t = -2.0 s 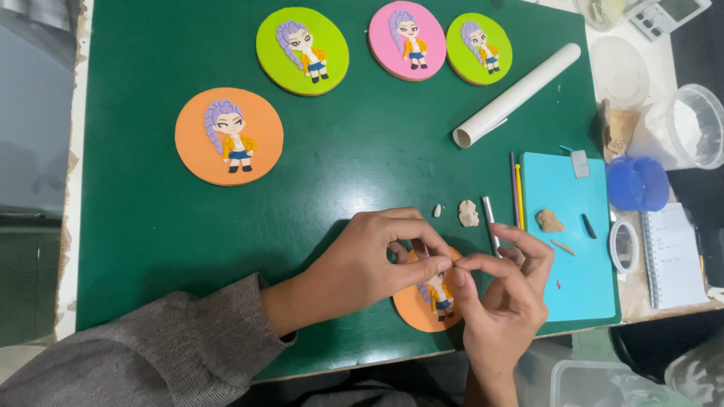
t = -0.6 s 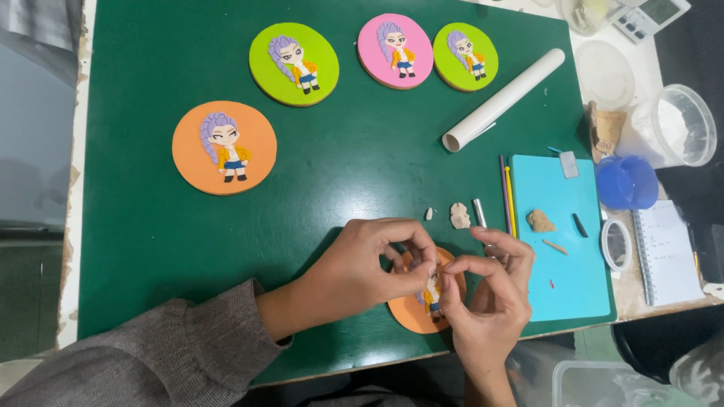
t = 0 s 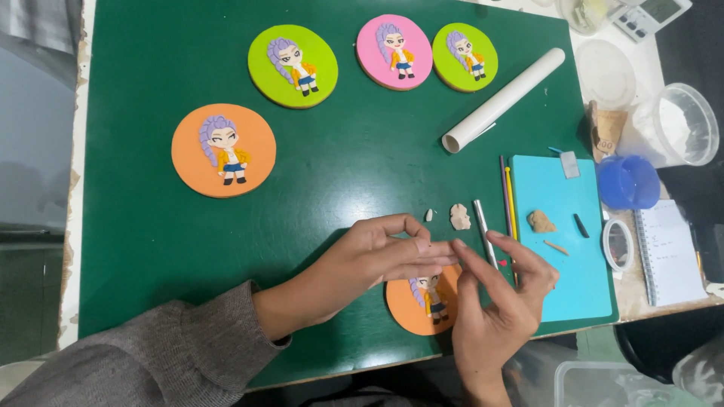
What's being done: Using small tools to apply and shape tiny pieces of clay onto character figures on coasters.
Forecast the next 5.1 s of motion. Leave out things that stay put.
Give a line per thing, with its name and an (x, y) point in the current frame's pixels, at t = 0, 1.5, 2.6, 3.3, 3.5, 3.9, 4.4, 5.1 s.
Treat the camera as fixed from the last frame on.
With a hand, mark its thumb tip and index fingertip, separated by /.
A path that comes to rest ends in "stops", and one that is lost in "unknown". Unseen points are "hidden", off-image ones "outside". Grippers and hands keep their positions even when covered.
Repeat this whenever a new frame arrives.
tiny dark clay bit: hidden hidden (460, 249) (458, 254) (457, 256) (439, 278) (435, 279) hidden
left hand: (432, 240)/(421, 257) (426, 232)/(418, 250) (424, 232)/(417, 247) (430, 249)/(421, 260) (427, 255)/(420, 260) (426, 264)/(417, 265) stops
right hand: (477, 257)/(460, 241) (506, 277)/(465, 227) (495, 262)/(482, 236) (465, 248)/(465, 251) (466, 255)/(462, 258) (454, 284)/(443, 278) stops

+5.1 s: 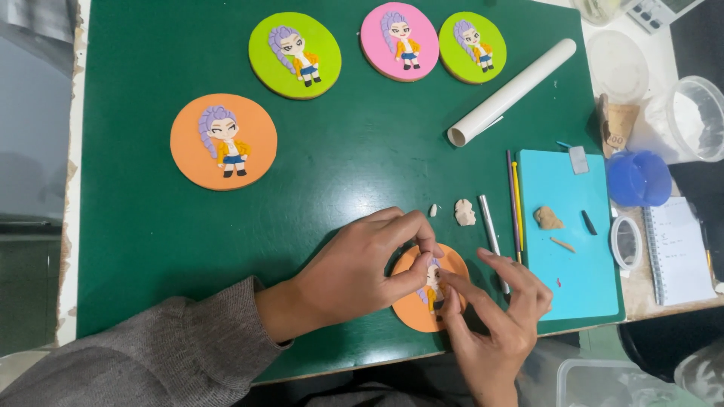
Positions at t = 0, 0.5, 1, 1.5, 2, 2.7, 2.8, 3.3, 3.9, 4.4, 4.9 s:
left hand: (429, 259)/(421, 255) (428, 259)/(420, 255) (428, 259)/(420, 255) (425, 257)/(422, 256) (426, 255)/(423, 253) (438, 261)/(431, 268) (435, 263)/(431, 270) (439, 269)/(435, 274) (437, 275)/(433, 282) (439, 274)/(435, 278) (437, 268)/(441, 278)
right hand: (453, 280)/(445, 274) (452, 283)/(439, 279) (454, 282)/(440, 279) (451, 281)/(439, 278) (451, 283)/(440, 279) (453, 269)/(457, 264) (445, 265)/(450, 263) (449, 265)/(446, 261) (450, 271)/(451, 276) (449, 275)/(454, 277) (454, 271)/(452, 271)

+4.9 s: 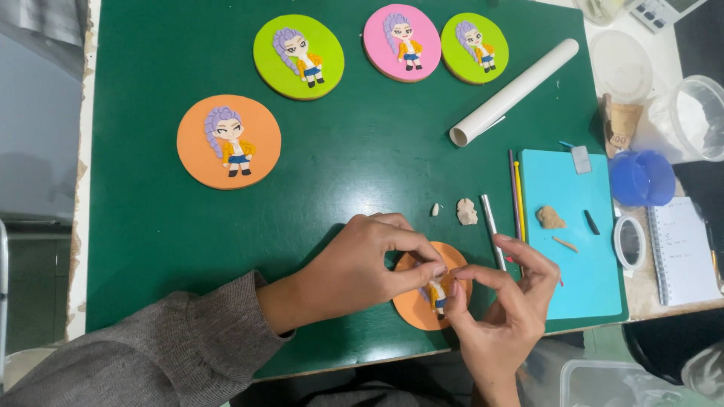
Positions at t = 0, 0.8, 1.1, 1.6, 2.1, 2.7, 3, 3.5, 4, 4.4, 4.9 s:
orange coaster with clay figure: (432, 286) (432, 286) (432, 286) (432, 286) (432, 286) (420, 298) stops
left hand: (440, 267)/(444, 277) (438, 242)/(438, 260) (440, 241)/(437, 259) (440, 242)/(435, 258) (421, 213)/(423, 230) (412, 205)/(420, 219) (411, 208)/(418, 222) stops
right hand: (457, 270)/(455, 271) (490, 269)/(470, 247) (493, 263)/(470, 245) (493, 262)/(471, 247) (485, 267)/(469, 246) (454, 250)/(435, 242) (460, 266)/(437, 256) (450, 301)/(423, 291) (453, 307)/(426, 290) (448, 306)/(423, 288) (451, 307)/(425, 295)

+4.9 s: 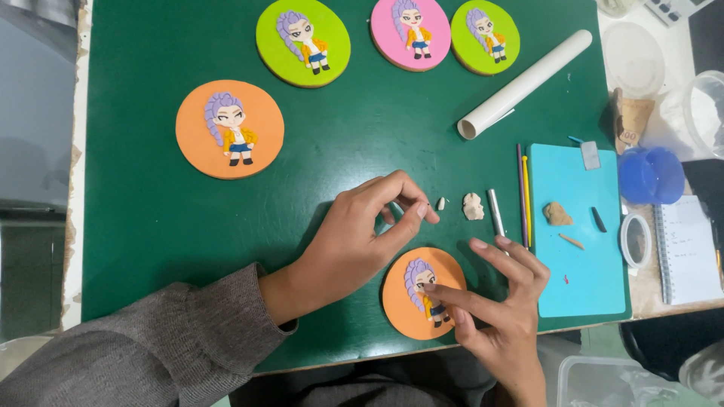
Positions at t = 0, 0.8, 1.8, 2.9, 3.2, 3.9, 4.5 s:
thin purple paintbrush: (523, 203) (523, 203) (523, 203) (523, 203) (523, 203) (523, 203) (496, 200)
left hand: (422, 206)/(424, 220) (422, 207)/(421, 222) (422, 207)/(422, 222) (428, 219)/(431, 223) (418, 210)/(440, 206) (425, 304)/(436, 253) (401, 326)/(446, 265)
right hand: (457, 302)/(429, 290) (457, 304)/(429, 286) (465, 294)/(439, 280) (531, 239)/(532, 228) (532, 235)/(530, 220) (534, 226)/(530, 219) (524, 230)/(522, 242)

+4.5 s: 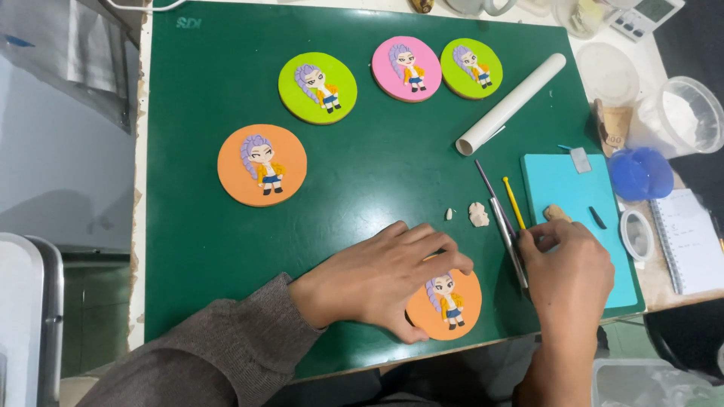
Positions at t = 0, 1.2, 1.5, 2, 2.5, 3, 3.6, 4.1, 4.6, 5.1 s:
yellow sculpting tool: (519, 219) (502, 287) (498, 286) (495, 287) (495, 291) (487, 293) (559, 286) (546, 224) (535, 212) (535, 212)
left hand: (426, 331)/(461, 271) (443, 291)/(429, 275) (437, 270)/(433, 266) (436, 267)/(437, 265) (434, 265)/(434, 265) (433, 264)/(435, 266) (440, 272)/(443, 263) (432, 311)/(445, 255) (431, 312)/(445, 258) (436, 311)/(456, 261)
right hand: (530, 236)/(530, 248) (476, 293)/(502, 284) (473, 295)/(500, 285) (472, 293)/(488, 288) (467, 298)/(484, 294) (458, 292)/(456, 293) (497, 299)/(521, 289) (534, 240)/(535, 233) (534, 245)/(538, 222) (487, 228)/(483, 213)

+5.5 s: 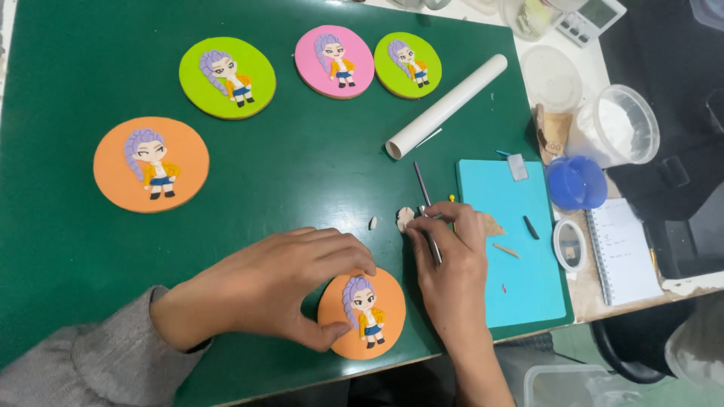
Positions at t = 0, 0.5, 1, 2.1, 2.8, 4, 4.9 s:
pale beige clay lump: (405, 219) (390, 231) (391, 238) (382, 234) stops
left hand: (346, 328)/(372, 275) (358, 235)/(364, 229) (390, 233)/(383, 225) (387, 240)/(382, 240) (388, 242)/(379, 241) (388, 241)/(375, 242) (385, 222)/(385, 224)
right hand: (415, 227)/(413, 225) (403, 236)/(403, 236) (414, 234)/(413, 234) (412, 241)/(414, 244) (406, 248)/(409, 249) (402, 255)/(401, 259) (395, 265)/(397, 267)

